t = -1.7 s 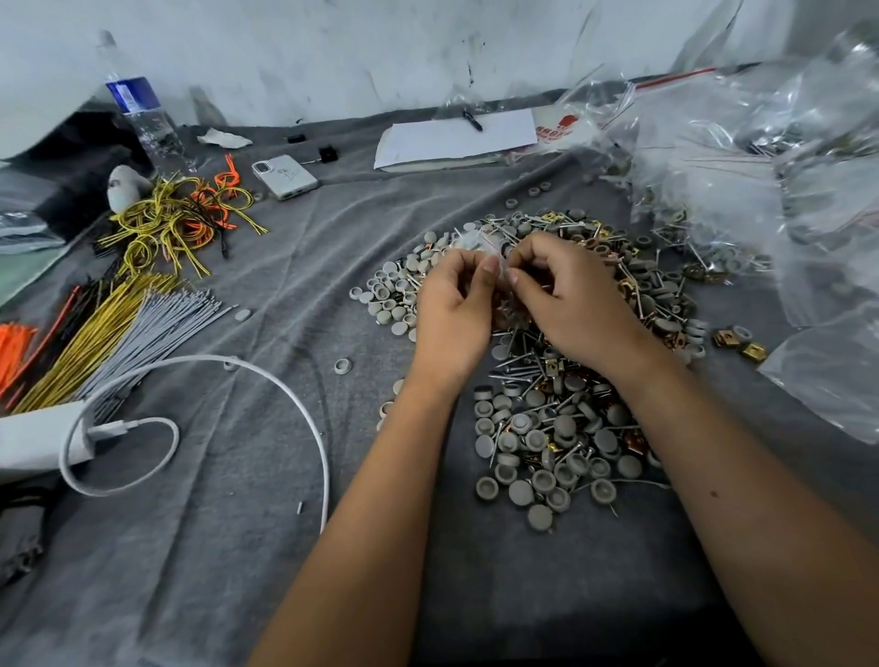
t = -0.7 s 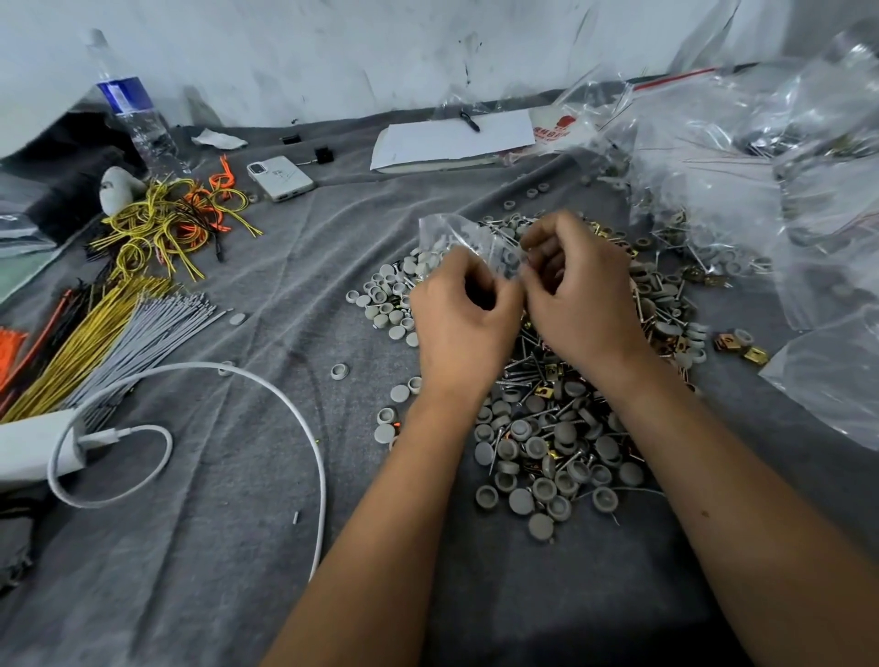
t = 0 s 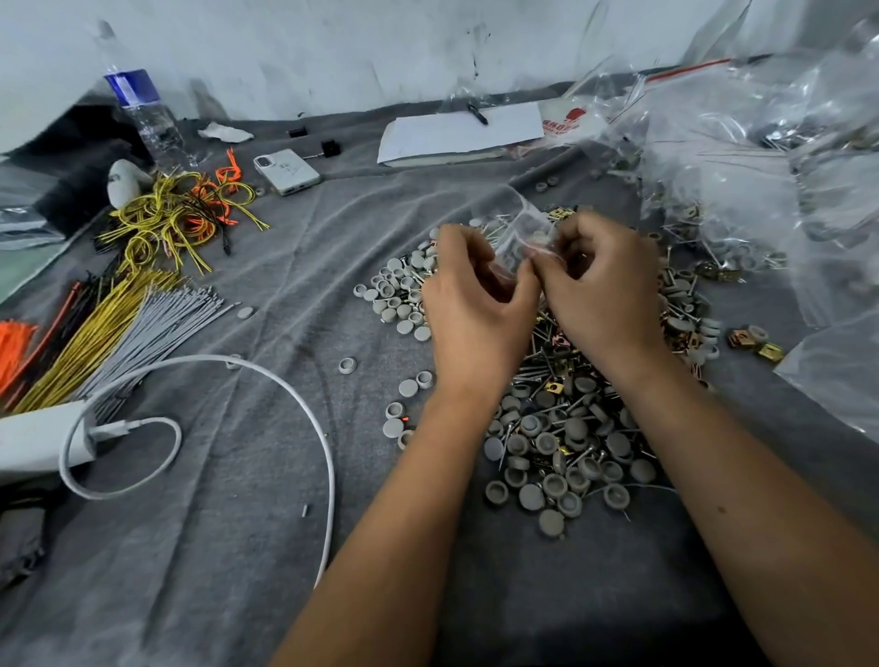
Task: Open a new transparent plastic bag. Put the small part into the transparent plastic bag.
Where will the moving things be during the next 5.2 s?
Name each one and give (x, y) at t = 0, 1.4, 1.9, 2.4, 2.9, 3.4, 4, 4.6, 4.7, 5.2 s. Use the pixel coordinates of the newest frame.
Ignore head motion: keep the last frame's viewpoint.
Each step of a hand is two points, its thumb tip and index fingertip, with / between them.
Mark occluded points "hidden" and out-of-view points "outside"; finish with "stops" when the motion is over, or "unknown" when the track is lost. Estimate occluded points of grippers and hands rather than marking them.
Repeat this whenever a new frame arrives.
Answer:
small transparent zip bag: (519, 234) (451, 277) (472, 276) (485, 270) (462, 262) (473, 266) (479, 266) (470, 263) (468, 265) (491, 271)
small silver screw: hidden hidden hidden hidden (487, 327) (497, 267) (505, 259) hidden hidden hidden
left hand: (522, 262)/(492, 263) (431, 271)/(424, 255) (462, 270)/(450, 278) (478, 261)/(471, 279) (433, 246)/(434, 266) (456, 256)/(454, 273) (456, 253)/(455, 270) (445, 249)/(445, 269) (446, 250)/(447, 270) (479, 260)/(471, 279)
right hand: (531, 246)/(544, 255) (477, 346)/(487, 336) (502, 298)/(491, 270) (500, 289)/(495, 264) (489, 324)/(484, 306) (504, 271)/(510, 260) (514, 255)/(521, 255) (473, 345)/(482, 331) (476, 316)/(484, 299) (504, 268)/(517, 257)

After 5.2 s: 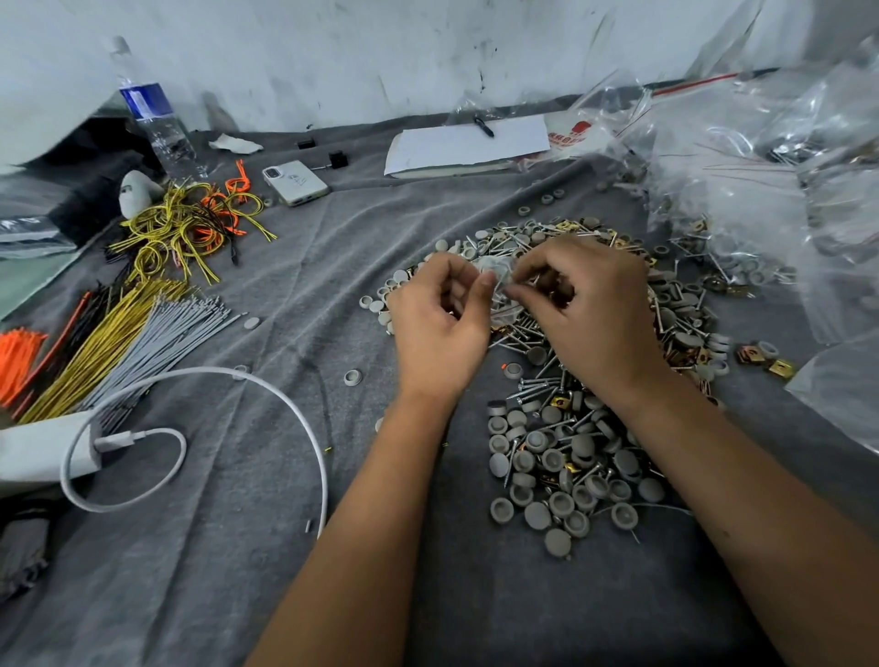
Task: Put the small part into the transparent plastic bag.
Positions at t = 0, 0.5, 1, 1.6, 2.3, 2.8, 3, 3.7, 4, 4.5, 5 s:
small transparent zip bag: (497, 285) (484, 277) (445, 274) (496, 281) (477, 276) (482, 277) (484, 277) (502, 284) (484, 277) stops
small silver screw: hidden hidden hidden hidden hidden (517, 328) (522, 301) (516, 269) hidden hidden hidden
small silver screw: hidden hidden hidden hidden hidden hidden hidden hidden hidden (514, 373) (500, 339)
left hand: (485, 273)/(477, 292) (461, 265)/(460, 284) (413, 262)/(408, 283) (488, 274)/(485, 288) (449, 260)/(451, 278) (456, 262)/(457, 280) (458, 262)/(458, 280) (481, 269)/(477, 287) (458, 263)/(459, 283) stops
right hand: (510, 282)/(524, 272) (487, 352)/(513, 340) (495, 352)/(503, 342) (510, 296)/(510, 272) (507, 354)/(537, 341) (519, 330)/(516, 316) (531, 305)/(521, 295) (528, 276)/(528, 257) (513, 372)/(509, 360) (515, 378)/(524, 366) (511, 339)/(500, 326)

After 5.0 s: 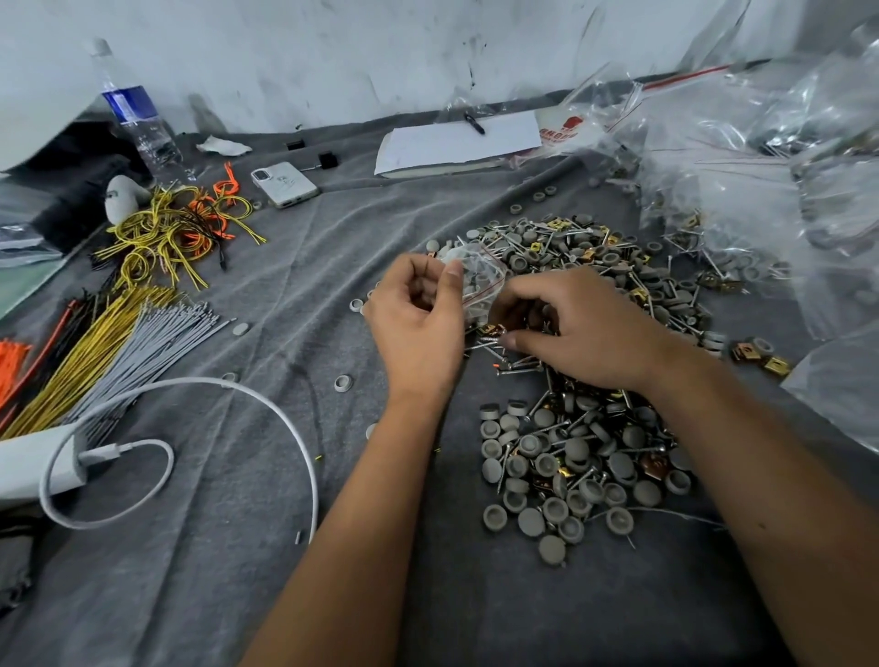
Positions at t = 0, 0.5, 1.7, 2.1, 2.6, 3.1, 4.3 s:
small transparent zip bag: (477, 278) (482, 279) (475, 277) (476, 278) (497, 285) (493, 284) (479, 279)
small silver screw: (492, 341) (509, 272) hidden hidden hidden hidden hidden
small silver screw: hidden hidden hidden (494, 368) (514, 251) (510, 262) hidden
left hand: (450, 265)/(449, 285) (456, 265)/(455, 285) (450, 262)/(449, 282) (450, 262)/(452, 282) (476, 270)/(471, 291) (468, 271)/(467, 288) (452, 263)/(451, 285)
right hand: (502, 341)/(491, 328) (516, 275)/(518, 261) (493, 380)/(503, 370) (489, 368)/(494, 362) (528, 249)/(534, 237) (518, 264)/(527, 253) (490, 399)/(484, 395)

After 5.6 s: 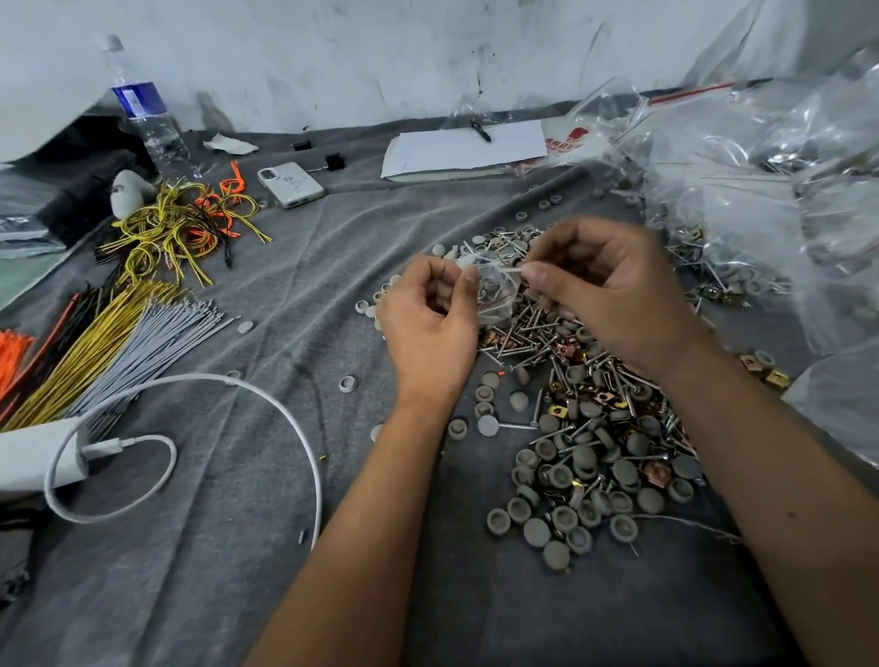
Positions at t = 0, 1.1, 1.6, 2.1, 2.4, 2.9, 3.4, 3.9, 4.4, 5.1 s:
small silver screw: hidden (505, 432) (510, 285) (506, 294) hidden hidden hidden hidden hidden hidden
small silver screw: hidden hidden hidden hidden hidden (535, 411) (506, 360) (511, 292) hidden hidden
left hand: (467, 271)/(465, 289) (459, 266)/(458, 286) (465, 269)/(463, 287) (489, 277)/(484, 292) (473, 271)/(470, 290) (459, 265)/(459, 285) (463, 268)/(462, 287) (492, 278)/(483, 295) (478, 272)/(472, 291) (478, 272)/(471, 292)
right hand: (524, 278)/(528, 270) (497, 435)/(508, 421) (522, 279)/(521, 280) (510, 295)/(518, 285) (511, 291)/(516, 274) (532, 407)/(521, 400) (507, 358)/(507, 359) (520, 294)/(512, 280) (527, 341)/(525, 330) (529, 416)/(540, 404)

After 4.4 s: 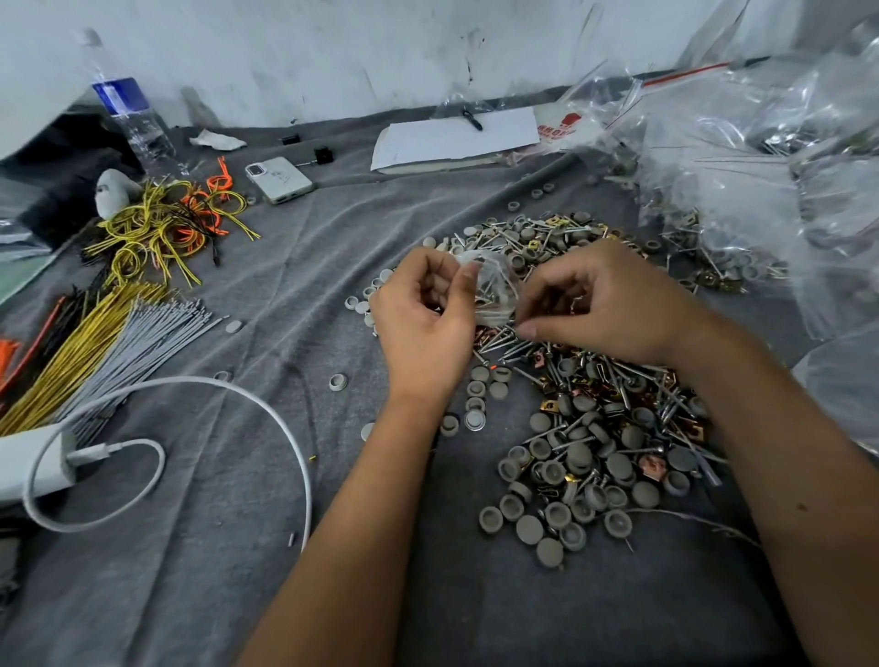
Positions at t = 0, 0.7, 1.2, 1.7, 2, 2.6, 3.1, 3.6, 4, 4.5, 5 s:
small transparent zip bag: (490, 286) (490, 284) (487, 284) (511, 304) (511, 311) stops
left hand: (467, 265)/(461, 284) (466, 264)/(460, 285) (469, 267)/(463, 285) (495, 282)/(504, 277) (495, 283)/(504, 287) (499, 282)/(501, 293) (497, 282)/(498, 295) (495, 282)/(498, 293) (497, 287)/(499, 304) (511, 288)/(509, 262) (508, 292)/(513, 267)
right hand: (517, 335)/(516, 323) (521, 410)/(532, 398) (519, 291)/(504, 271) (529, 273)/(512, 269) (521, 280)/(507, 273) (524, 279)/(506, 265) (512, 278)/(505, 266) (512, 284)/(501, 266) (515, 271)/(507, 258) (514, 276)/(512, 269) (517, 283)/(513, 275)

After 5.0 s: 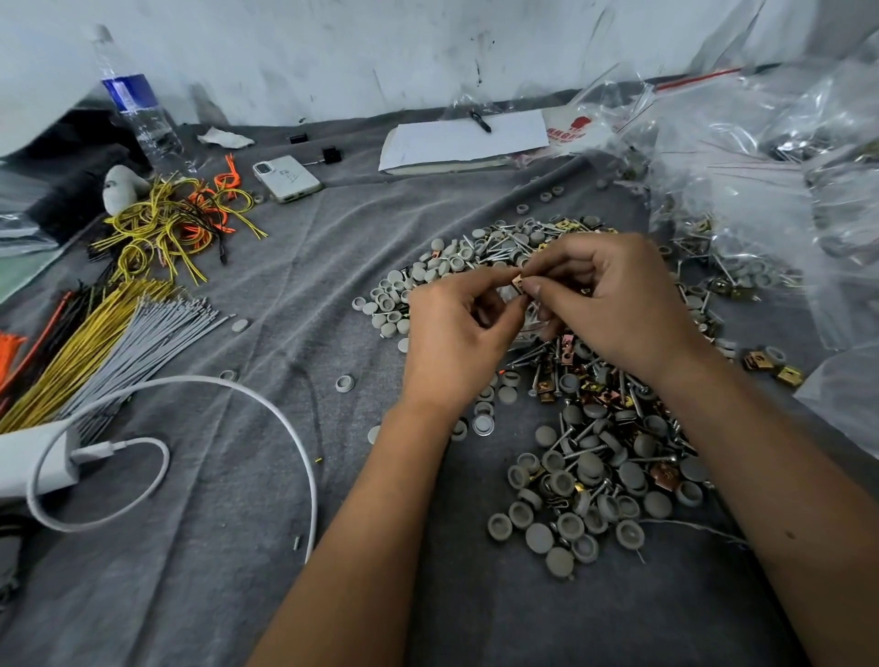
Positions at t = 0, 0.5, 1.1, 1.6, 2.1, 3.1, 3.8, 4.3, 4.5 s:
small transparent zip bag: (526, 319) (527, 323) (524, 320) (512, 310) (510, 319) (510, 335) (510, 338) (520, 335) (521, 336)
left hand: (519, 295)/(524, 270) (519, 295)/(511, 302) (512, 315)/(509, 315) (502, 305)/(502, 293) (506, 281)/(513, 294) (509, 289)/(515, 287) (513, 289)/(510, 294) stops
right hand: (529, 286)/(525, 279) (521, 284)/(517, 275) (520, 306)/(524, 291) (532, 287)/(531, 273) (525, 286)/(522, 261) (528, 274)/(520, 250) (525, 275)/(506, 264) (525, 267)/(521, 281) (526, 260)/(523, 283)

